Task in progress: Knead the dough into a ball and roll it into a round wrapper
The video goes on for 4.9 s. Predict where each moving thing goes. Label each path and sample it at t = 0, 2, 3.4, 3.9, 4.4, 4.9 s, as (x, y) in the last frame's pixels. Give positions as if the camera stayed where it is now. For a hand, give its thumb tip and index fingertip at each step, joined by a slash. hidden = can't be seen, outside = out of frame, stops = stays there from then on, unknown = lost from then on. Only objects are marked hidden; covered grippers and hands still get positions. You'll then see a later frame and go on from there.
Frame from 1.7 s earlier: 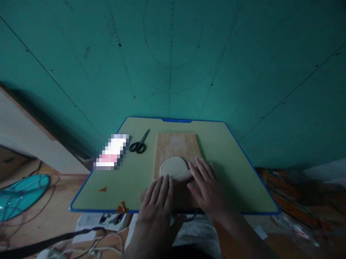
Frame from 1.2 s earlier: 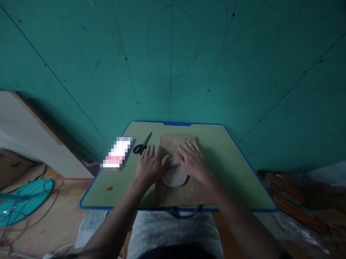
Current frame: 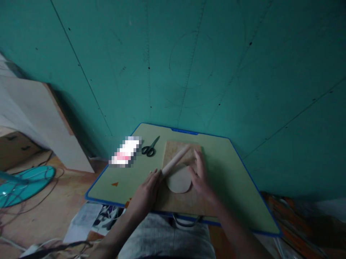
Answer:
wooden rolling pin: (175, 161) (172, 180) hidden hidden (196, 190) (187, 194)
flat round piece of dough: (179, 178) (185, 183) (181, 182) (186, 184) (190, 182) (184, 183)
left hand: (157, 180)/(162, 171) (171, 186)/(169, 169) (188, 200)/(195, 186) (204, 215)/(204, 198) (184, 197)/(185, 182) (178, 208)/(183, 190)
right hand: (190, 166)/(191, 151) (176, 163)/(175, 155) unknown

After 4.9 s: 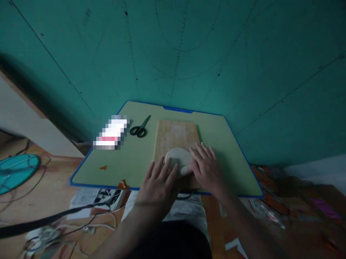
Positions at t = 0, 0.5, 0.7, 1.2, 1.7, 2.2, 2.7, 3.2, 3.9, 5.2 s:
wooden rolling pin: (182, 171) (176, 160) (180, 171) (183, 170) (180, 151) (187, 163) (184, 164) (193, 157) (176, 164) (176, 154)
left hand: (174, 185)/(178, 168) (171, 151)/(168, 141) (177, 176)/(172, 154) (177, 169)/(174, 153) (175, 137)/(172, 135) (182, 146)/(181, 144) (180, 145)/(181, 141) (198, 135)/(195, 134) (166, 164)/(167, 153) (170, 146)/(167, 139)
right hand: (192, 160)/(189, 149) (187, 148)/(185, 140) (188, 167)/(190, 151) (191, 172)/(192, 155) (190, 143)/(193, 137) (189, 174)/(196, 155) (185, 179)/(193, 158) (198, 160)/(204, 149) (185, 152)/(186, 142) (185, 143)/(183, 138)

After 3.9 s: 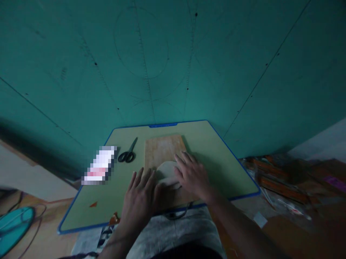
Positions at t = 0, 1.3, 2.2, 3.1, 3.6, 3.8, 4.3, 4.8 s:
wooden rolling pin: (167, 181) (167, 170) (161, 165) (152, 174) (167, 185) (167, 176) (167, 179) (167, 168)
left hand: (156, 184)/(157, 171) (158, 164)/(155, 157) (153, 158)/(150, 155) (141, 182)/(140, 173) (153, 192)/(156, 174) (162, 179)/(158, 159) (157, 167)/(154, 156) (158, 154)/(156, 147)
right hand: (174, 166)/(173, 155) (173, 157)/(172, 152) (166, 146)/(164, 146) (145, 150)/(144, 149) (182, 187)/(177, 170) (182, 179)/(178, 165) (175, 190)/(176, 167) (175, 161)/(175, 151)

